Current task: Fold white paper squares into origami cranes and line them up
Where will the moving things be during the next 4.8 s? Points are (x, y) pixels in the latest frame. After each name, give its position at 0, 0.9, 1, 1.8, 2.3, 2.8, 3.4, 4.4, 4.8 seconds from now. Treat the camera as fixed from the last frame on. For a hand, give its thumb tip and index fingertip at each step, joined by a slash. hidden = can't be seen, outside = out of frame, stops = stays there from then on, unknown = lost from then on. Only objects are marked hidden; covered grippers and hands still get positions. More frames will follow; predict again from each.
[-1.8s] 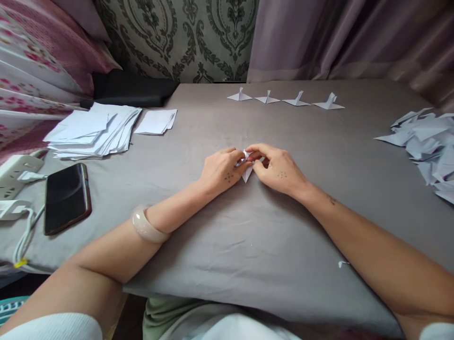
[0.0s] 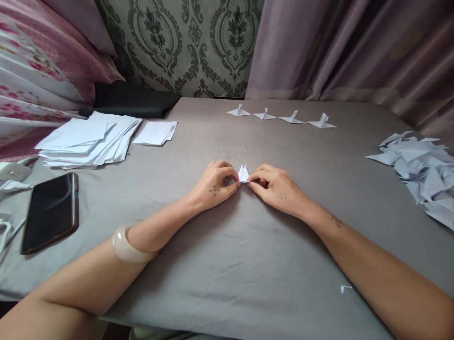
left hand: (237, 184)/(240, 183) (238, 178)/(236, 182) (238, 178)/(235, 182) (238, 180)/(236, 183) (237, 177)/(239, 179) (234, 190)/(239, 189) (228, 187)/(240, 189) (235, 180)/(237, 178) (226, 183)/(238, 183)
right hand: (253, 184)/(247, 186) (249, 178)/(252, 184) (249, 178)/(251, 184) (248, 177)/(252, 186) (251, 177)/(253, 178) (254, 188)/(243, 188) (256, 189)/(244, 187) (250, 181)/(249, 175) (255, 188)/(244, 188)

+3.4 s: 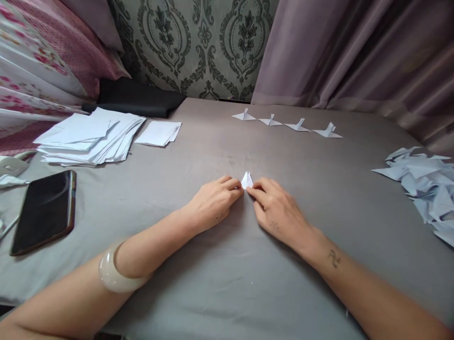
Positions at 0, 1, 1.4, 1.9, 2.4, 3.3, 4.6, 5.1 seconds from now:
white origami crane: (247, 180) (248, 182) (246, 188) (248, 188) (248, 186) (249, 190) stops
left hand: (230, 195)/(243, 196) (238, 187)/(241, 185) (229, 190)/(241, 191) (243, 189)/(246, 190) (246, 185)/(241, 189) (251, 191)/(249, 185) (251, 185)/(251, 187) (252, 186)/(252, 187)
right hand: (260, 198)/(247, 194) (254, 189)/(253, 182) (259, 197)/(247, 197) (264, 194)/(257, 193) (256, 187)/(253, 189) (257, 191)/(254, 187) (250, 178)/(254, 187) (253, 183)/(255, 188)

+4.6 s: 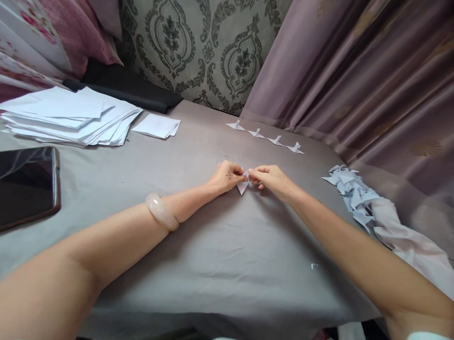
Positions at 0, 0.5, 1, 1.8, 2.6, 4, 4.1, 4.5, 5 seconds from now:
white origami crane: (243, 182) (243, 183) (245, 184) (245, 183) (246, 183) (238, 171) (239, 172) (244, 178) (244, 181)
left hand: (248, 178)/(246, 181) (248, 178)/(247, 181) (247, 178)/(247, 180) (249, 178)/(246, 182) (252, 178)/(246, 181) (237, 173)/(233, 176) (239, 174)/(235, 175) (238, 179)/(240, 172) (242, 177)/(244, 176)
right hand: (248, 172)/(250, 179) (249, 176)/(250, 181) (250, 179)/(254, 180) (248, 179)/(257, 179) (250, 180)/(259, 181) (244, 180)/(241, 179) (244, 180)/(241, 179) (248, 178)/(246, 183) (250, 180)/(249, 178)

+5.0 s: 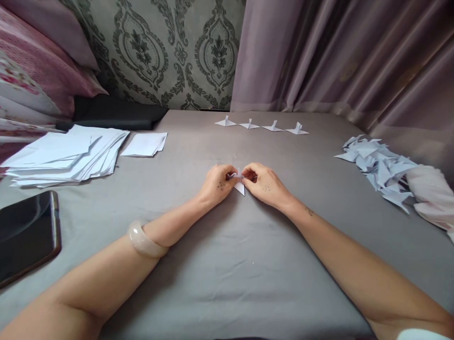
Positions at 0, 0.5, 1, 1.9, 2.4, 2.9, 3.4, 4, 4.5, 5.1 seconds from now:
white origami crane: (239, 182) (238, 184) (239, 183) (240, 183) (240, 183) (240, 183) (241, 183) (239, 182) (238, 181) (212, 142)
left hand: (236, 179)/(238, 177) (237, 178)/(240, 180) (239, 178)/(242, 178) (239, 178)/(241, 180) (239, 178)/(242, 179) (239, 179)/(243, 179) (241, 180)/(242, 181) (240, 176)/(242, 179) (239, 178)/(237, 177) (208, 143)/(207, 147)
right hand: (245, 181)/(243, 178) (240, 172)/(243, 181) (241, 178)/(248, 180) (242, 179)/(251, 179) (242, 178)/(251, 179) (244, 179)/(251, 181) (244, 180)/(252, 181) (248, 176)/(248, 177) (247, 174)/(242, 176) (252, 167)/(248, 164)

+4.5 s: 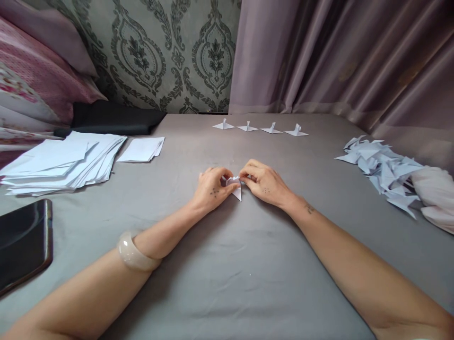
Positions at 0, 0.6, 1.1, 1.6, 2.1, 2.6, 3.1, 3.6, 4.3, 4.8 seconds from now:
white origami crane: (236, 186) (209, 146) (201, 125) (202, 124) (201, 123) stops
left hand: (236, 183)/(234, 181) (205, 147)/(204, 151) (199, 124)/(195, 126) (200, 124)/(195, 126) (202, 125)/(196, 126) (199, 147)/(190, 141) (172, 192)/(172, 179) (178, 181)/(182, 180) (134, 163)/(134, 144) (131, 158)/(134, 145)
right hand: (244, 179)/(239, 181) (249, 171)/(245, 168) (250, 171)/(245, 169) (249, 171)/(245, 170) (249, 170)/(244, 169) (250, 177)/(243, 172) (345, 302)/(330, 280) (258, 216)/(272, 230) (219, 189)/(231, 200) (220, 189)/(231, 200)

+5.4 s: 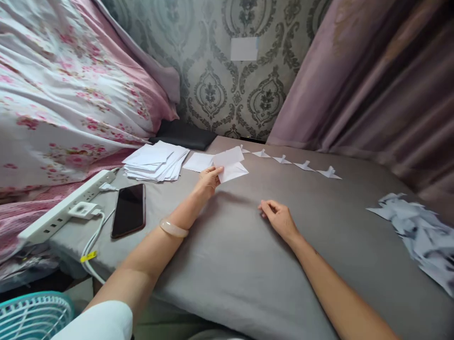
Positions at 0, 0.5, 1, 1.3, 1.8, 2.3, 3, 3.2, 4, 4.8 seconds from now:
white paper square: (230, 163) (263, 198) (263, 200) (263, 201) (260, 211) (260, 209) (262, 210) (261, 210) (262, 210) (261, 206)
left hand: (225, 168)/(224, 168) (260, 201)/(258, 201) (262, 203)/(258, 204) (260, 202)/(257, 205) (250, 209)/(252, 207) (249, 214)/(250, 211) (243, 211)/(253, 212) (245, 213)/(256, 214) (246, 212)/(257, 212) (250, 204)/(245, 210)
right hand: (261, 202)/(259, 210) (267, 207)/(270, 202) (277, 201)/(274, 206) (280, 204)/(276, 208) (274, 220)/(268, 218) (272, 222)/(268, 218) (281, 210)/(273, 206) (270, 206)/(265, 199) (275, 205)/(270, 200) (272, 211)/(274, 218)

